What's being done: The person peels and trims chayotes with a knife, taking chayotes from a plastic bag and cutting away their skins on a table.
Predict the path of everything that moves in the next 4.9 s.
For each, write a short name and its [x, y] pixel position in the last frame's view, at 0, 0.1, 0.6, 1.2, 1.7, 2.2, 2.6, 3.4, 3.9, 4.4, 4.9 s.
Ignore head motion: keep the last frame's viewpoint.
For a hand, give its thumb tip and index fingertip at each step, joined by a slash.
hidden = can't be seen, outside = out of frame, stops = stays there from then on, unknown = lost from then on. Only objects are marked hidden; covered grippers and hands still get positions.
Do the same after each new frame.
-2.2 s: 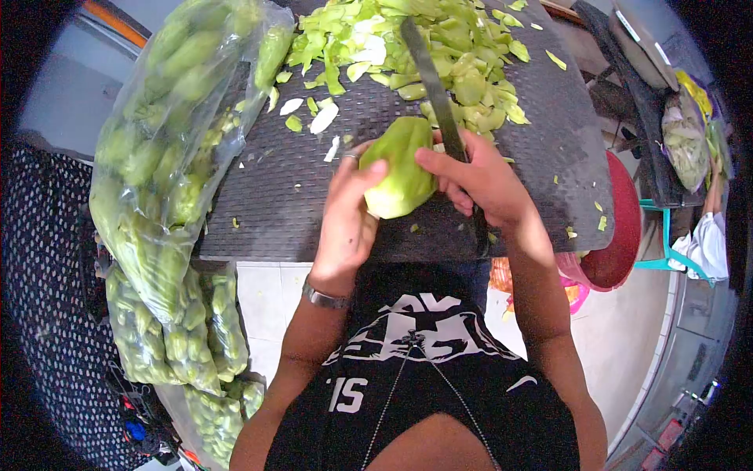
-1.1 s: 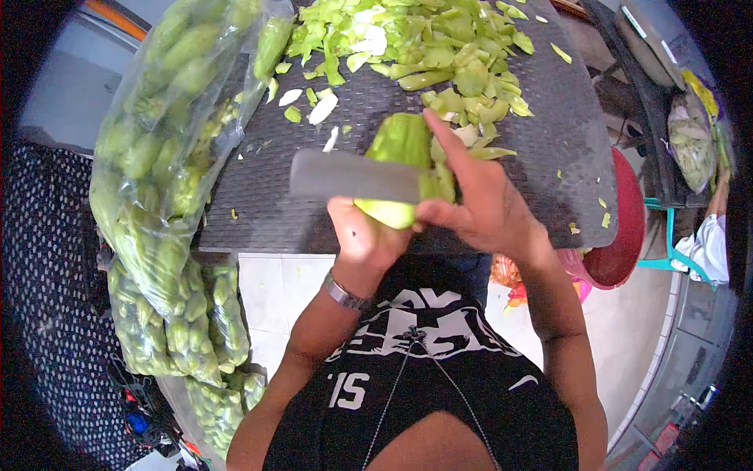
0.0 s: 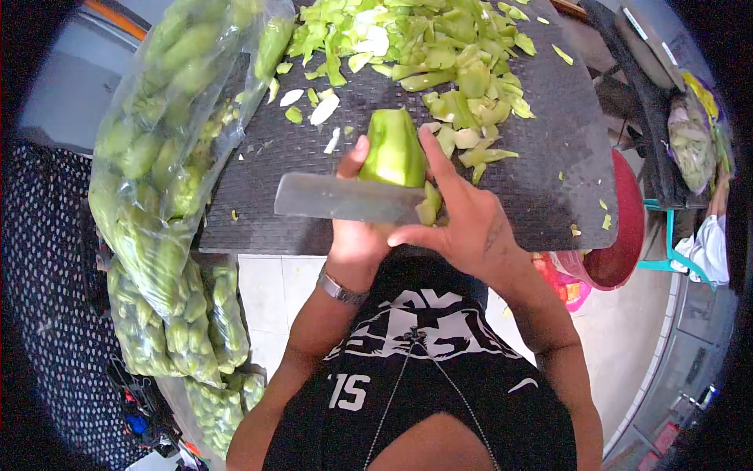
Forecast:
green chayote: [392, 164] [394, 164] [397, 174] [386, 179] [374, 153] [395, 173] [410, 176] [361, 147] [368, 165] [385, 158] [385, 162]
broad-bladed kitchen knife: [376, 203] [378, 201] [381, 195] [433, 75] [412, 204] [408, 180] [431, 107] [435, 218] [433, 208] [449, 212] [449, 219]
left hand: [353, 142]/[402, 130] [356, 143]/[400, 129] [348, 164]/[390, 146] [326, 157]/[393, 141] [328, 136]/[365, 127] [336, 168]/[368, 143] [359, 146]/[398, 134] [304, 145]/[340, 118] [324, 152]/[344, 133] [347, 132]/[385, 126] [352, 136]/[387, 125]
right hand: [396, 233]/[433, 129] [392, 240]/[433, 128] [415, 213]/[437, 121] [457, 93]/[464, 103] [425, 236]/[464, 227] [427, 214]/[457, 209] [458, 138]/[479, 154] [451, 249]/[482, 259] [447, 238]/[478, 245] [466, 243]/[499, 251] [464, 252]/[502, 257]

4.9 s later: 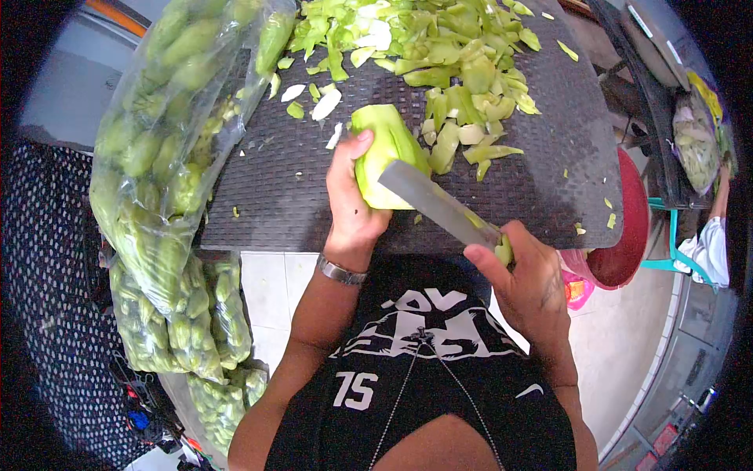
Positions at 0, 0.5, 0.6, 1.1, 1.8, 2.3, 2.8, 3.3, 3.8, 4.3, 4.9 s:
green chayote: [387, 158] [392, 161] [392, 163] [390, 156] [389, 191] [385, 190] [384, 193] [392, 198] [388, 210] [374, 202] [377, 152]
broad-bladed kitchen knife: [453, 217] [455, 218] [454, 215] [458, 219] [507, 170] [464, 229] [508, 175] [476, 230] [471, 240] [536, 158] [441, 182]
left hand: [353, 132]/[389, 121] [352, 128]/[385, 122] [351, 128]/[386, 122] [348, 124]/[387, 117] [359, 144]/[415, 152] [367, 137]/[414, 155] [366, 140]/[412, 158] [392, 161]/[418, 165] [416, 196]/[428, 180] [406, 184]/[406, 168] [337, 124]/[375, 115]
right hand: [468, 251]/[506, 256] [470, 256]/[507, 258] [469, 253]/[507, 255] [477, 253]/[507, 259] [520, 201]/[548, 214] [486, 259]/[529, 233] [535, 202]/[561, 198] [507, 256]/[546, 224] [504, 263]/[549, 232] [558, 173]/[593, 179] [457, 224]/[492, 224]

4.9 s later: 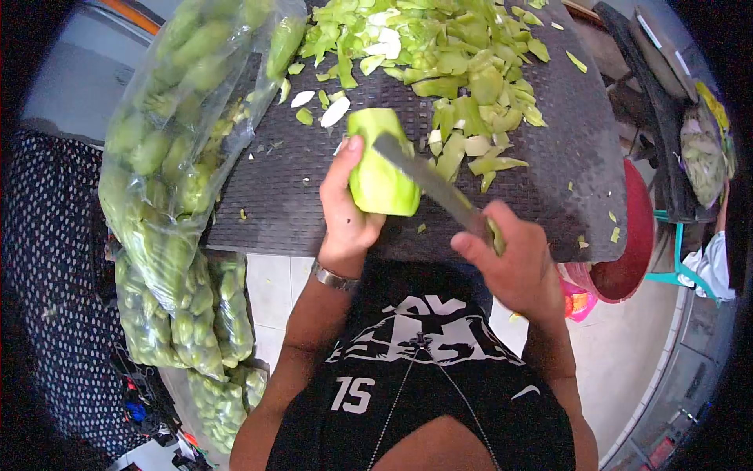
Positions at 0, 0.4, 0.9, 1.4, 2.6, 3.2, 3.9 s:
green chayote: [382, 162] [356, 160] [354, 174] [354, 182] [388, 196] [394, 227] [391, 244]
broad-bladed kitchen knife: [444, 193] [439, 229] [430, 229] [433, 224] [473, 182] [469, 252] [480, 243]
left hand: [343, 134]/[382, 125] [330, 157]/[330, 119] [329, 180]/[312, 129] [331, 186]/[317, 132] [360, 163]/[400, 159] [398, 195]/[427, 201] [399, 204]/[418, 213]
right hand: [457, 235]/[493, 236] [449, 267]/[484, 262] [449, 262]/[470, 266] [449, 255]/[483, 249] [485, 223]/[515, 233] [492, 276]/[529, 239] [495, 264]/[531, 221]

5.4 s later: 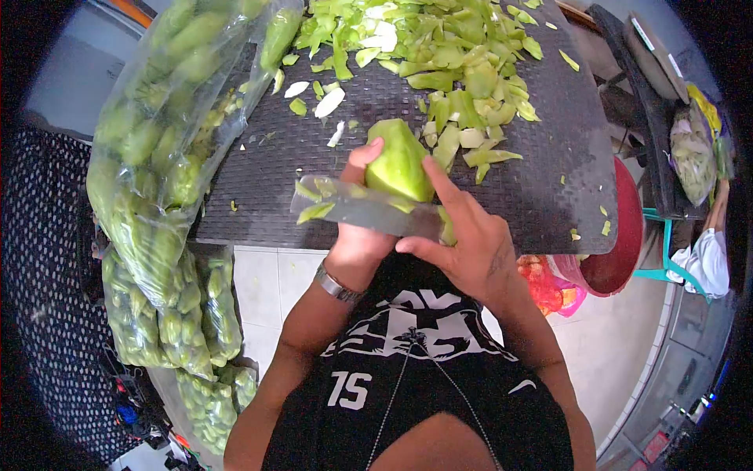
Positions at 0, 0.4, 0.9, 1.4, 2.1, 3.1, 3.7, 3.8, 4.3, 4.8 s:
green chayote: [398, 168] [396, 170] [396, 168] [407, 169] [406, 152] [394, 166] [401, 160] [403, 164] [408, 160] [410, 170]
broad-bladed kitchen knife: [394, 214] [398, 209] [454, 118] [411, 192] [405, 204] [497, 80] [400, 205] [403, 201] [406, 208] [489, 103]
left hand: [368, 143]/[408, 138] [368, 145]/[407, 139] [363, 136]/[411, 138] [357, 142]/[402, 133] [379, 127]/[411, 124] [356, 132]/[404, 132] [368, 128]/[409, 134] [371, 131]/[411, 133] [368, 130]/[412, 130] [359, 141]/[406, 129]
right hand: [404, 252]/[432, 163] [409, 242]/[427, 155] [475, 138]/[496, 132] [431, 213]/[463, 195] [424, 235]/[458, 202] [515, 89]/[516, 128] [412, 241]/[455, 201] [423, 229]/[458, 198] [428, 240]/[466, 203] [509, 139]/[520, 165]

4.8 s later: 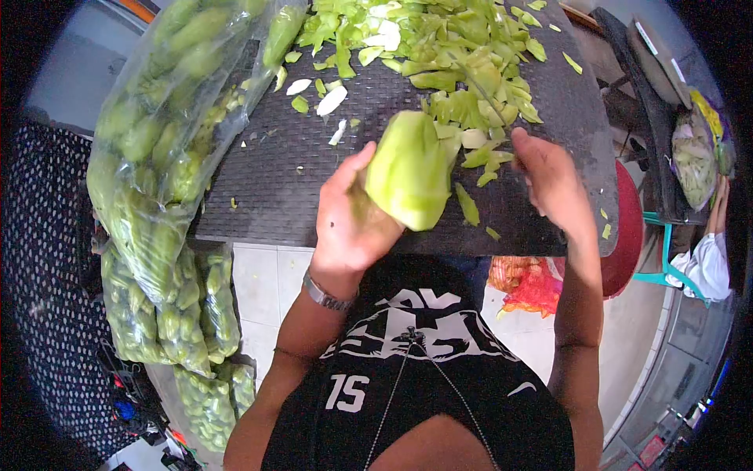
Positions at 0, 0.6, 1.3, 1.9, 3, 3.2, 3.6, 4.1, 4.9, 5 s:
green chayote: [412, 170] [413, 163] [410, 151] [431, 172] [411, 169] [406, 157] [412, 155] [426, 164] stops
broad-bladed kitchen knife: [492, 104] [411, 210] [444, 164] [429, 200] [532, 122] [478, 136] [414, 210] [423, 198] [428, 179] [421, 195]
left hand: [361, 140]/[408, 129] [378, 131]/[422, 135] [358, 127]/[400, 121] [389, 133]/[443, 131] [366, 128]/[427, 134] [378, 131]/[417, 127] [375, 134]/[424, 131] [392, 141]/[436, 134] [377, 133]/[426, 128] [383, 143]/[431, 130]
right hand: [511, 140]/[522, 167] [422, 244]/[464, 195] [462, 201]/[486, 203] [442, 232]/[480, 188] [548, 139]/[554, 170] [497, 178]/[508, 191] [422, 245]/[460, 197] [443, 229]/[477, 192] [448, 210]/[480, 199] [438, 225]/[471, 197]

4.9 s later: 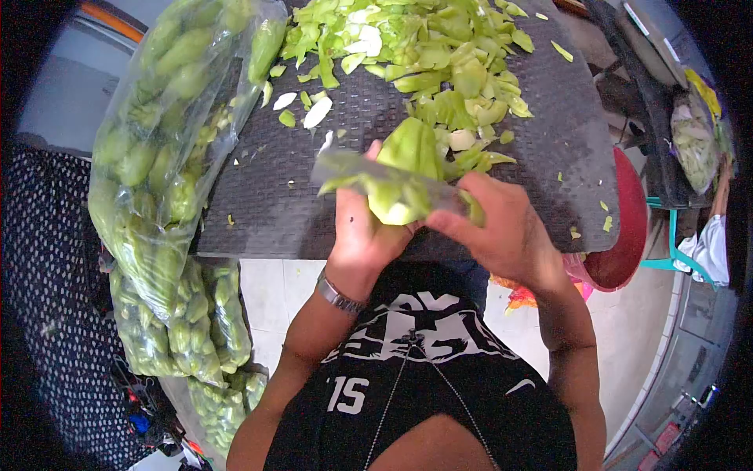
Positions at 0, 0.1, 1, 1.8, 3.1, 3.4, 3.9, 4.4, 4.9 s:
green chayote: [406, 168] [407, 168] [397, 168] [388, 190] [390, 179] [396, 188] [393, 201] [383, 178] [388, 180]
broad-bladed kitchen knife: [412, 188] [405, 205] [415, 173] [477, 168] [430, 153] [407, 188] [451, 168] [499, 100] [451, 120]
left hand: [358, 145]/[408, 135] [361, 157]/[410, 138] [357, 142]/[402, 137] [358, 151]/[408, 157] [344, 147]/[387, 140] [360, 155]/[398, 146] [361, 163]/[400, 160] [352, 155]/[389, 152] [353, 151]/[401, 148]
right hand: [432, 219]/[467, 204] [423, 234]/[457, 202] [434, 209]/[458, 180] [491, 184]/[517, 153] [452, 181]/[484, 193] [428, 219]/[466, 183] [470, 189]/[500, 170] [520, 123]/[542, 148] [475, 152]/[497, 170]

